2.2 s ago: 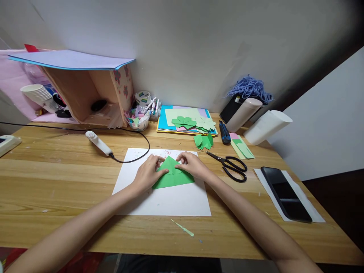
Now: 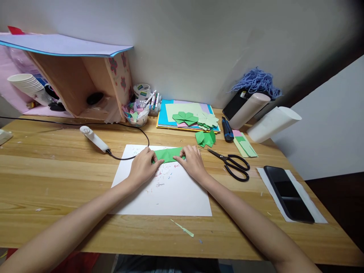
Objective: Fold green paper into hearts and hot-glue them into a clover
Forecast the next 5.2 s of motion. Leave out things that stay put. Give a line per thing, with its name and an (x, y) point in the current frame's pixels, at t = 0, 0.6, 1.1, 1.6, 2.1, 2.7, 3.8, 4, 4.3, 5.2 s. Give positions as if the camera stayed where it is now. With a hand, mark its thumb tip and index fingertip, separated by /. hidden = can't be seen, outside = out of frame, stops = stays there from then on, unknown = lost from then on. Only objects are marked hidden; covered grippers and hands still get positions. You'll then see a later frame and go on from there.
green folded paper: (168, 155) (167, 156) (170, 155) (170, 154) (168, 167) (165, 177) (166, 177) (167, 177) (166, 177) (167, 173)
left hand: (162, 160)/(155, 162) (159, 161)/(159, 154) (159, 161)/(166, 151) (167, 164)/(171, 158) (163, 160)/(165, 162) (166, 168)/(168, 166) (170, 169)/(166, 171) (170, 168)/(166, 170) (171, 168)/(166, 169) (159, 170)/(169, 163)
right hand: (175, 155)/(180, 157) (177, 165)/(169, 164) (190, 162)/(184, 165) (175, 162)/(170, 161) (177, 156)/(172, 158) (174, 164)/(170, 163) (169, 164)/(172, 167) (169, 163)/(171, 167) (169, 167)/(176, 169) (170, 160)/(173, 163)

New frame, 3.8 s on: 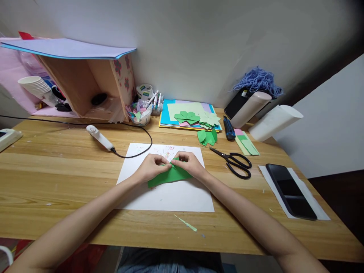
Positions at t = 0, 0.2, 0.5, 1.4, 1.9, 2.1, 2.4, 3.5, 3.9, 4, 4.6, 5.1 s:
left hand: (173, 166)/(169, 168) (173, 166)/(169, 167) (174, 165)/(169, 166) (162, 167)/(172, 160) (168, 162)/(169, 165) (169, 161)/(166, 166) (170, 160)/(165, 165) (171, 166)/(169, 153) (171, 163)/(168, 150) (171, 164)/(169, 150) (172, 166)/(171, 153) (170, 163)/(170, 154)

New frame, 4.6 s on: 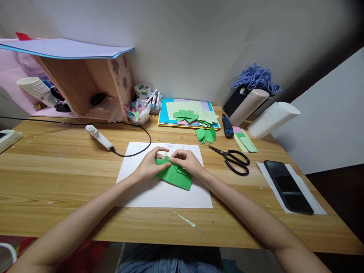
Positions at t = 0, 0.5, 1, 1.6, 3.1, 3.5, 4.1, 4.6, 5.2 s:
left hand: (170, 164)/(169, 152) (168, 161)/(168, 153) (168, 160)/(167, 160) (169, 163)/(167, 166) stops
right hand: (169, 159)/(170, 162) (170, 161)/(171, 163) (172, 159)/(175, 159) (174, 162)/(173, 165) (173, 165)/(174, 168) (173, 164)/(173, 166) (175, 167)/(176, 168) (174, 165)/(174, 167) (172, 163)/(173, 166)

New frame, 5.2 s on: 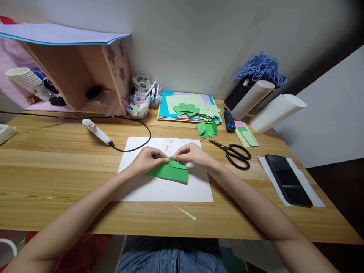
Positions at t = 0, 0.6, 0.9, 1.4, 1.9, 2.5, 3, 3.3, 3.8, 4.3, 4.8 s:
left hand: (169, 160)/(168, 161) (169, 158)/(168, 160) (170, 159)/(168, 162) (170, 159)/(168, 161) (169, 159)/(167, 150) (168, 154)/(166, 149) (165, 155)/(166, 156) (167, 157)/(166, 159) (164, 162)/(163, 164) stops

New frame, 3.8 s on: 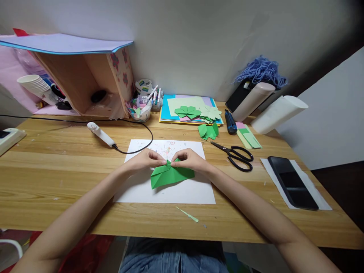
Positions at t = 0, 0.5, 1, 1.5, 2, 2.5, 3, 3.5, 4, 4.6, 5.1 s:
green folded paper: (170, 174) (170, 172) (169, 172) (168, 173) (168, 173) (168, 166) (166, 165) (171, 170) (167, 164) (166, 164) (165, 167)
left hand: (166, 164)/(165, 165) (168, 161)/(167, 165) (166, 162)/(166, 164) (166, 162)/(165, 167) (168, 161)/(163, 166) (167, 155)/(162, 160) (170, 157)/(166, 157) (170, 155)/(167, 162) (168, 153)/(168, 153) (169, 155)/(166, 151) (171, 156)/(169, 155)
right hand: (171, 165)/(171, 166) (172, 164)/(172, 164) (171, 163)/(172, 164) (170, 163)/(171, 165) (169, 163)/(170, 165) (171, 157)/(172, 159) (172, 153)/(173, 153) (174, 156)/(168, 153) (179, 154)/(168, 146) (172, 154)/(177, 157) (172, 152)/(175, 158)

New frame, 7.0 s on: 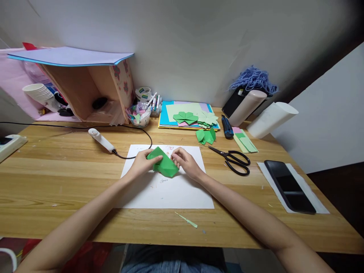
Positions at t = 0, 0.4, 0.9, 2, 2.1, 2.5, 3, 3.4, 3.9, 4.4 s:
green folded paper: (163, 163) (166, 154) (168, 157) (162, 160) (163, 159) (164, 161) (167, 166) (168, 171) stops
left hand: (164, 157)/(161, 157) (164, 155)/(161, 153) (167, 157)/(166, 157) (164, 155)/(164, 156) (164, 155)/(164, 157) (166, 156)/(165, 157) (169, 160)/(169, 162) (171, 165)/(169, 170) (169, 163)/(167, 165) (170, 163)/(169, 166)
right hand: (172, 157)/(172, 159) (172, 156)/(173, 156) (177, 155)/(171, 147) (174, 161)/(168, 152) (173, 159)/(169, 153) (172, 158)/(175, 165) (174, 158)/(180, 170) (173, 159)/(180, 169) (169, 167)/(176, 175) (170, 170)/(172, 172)

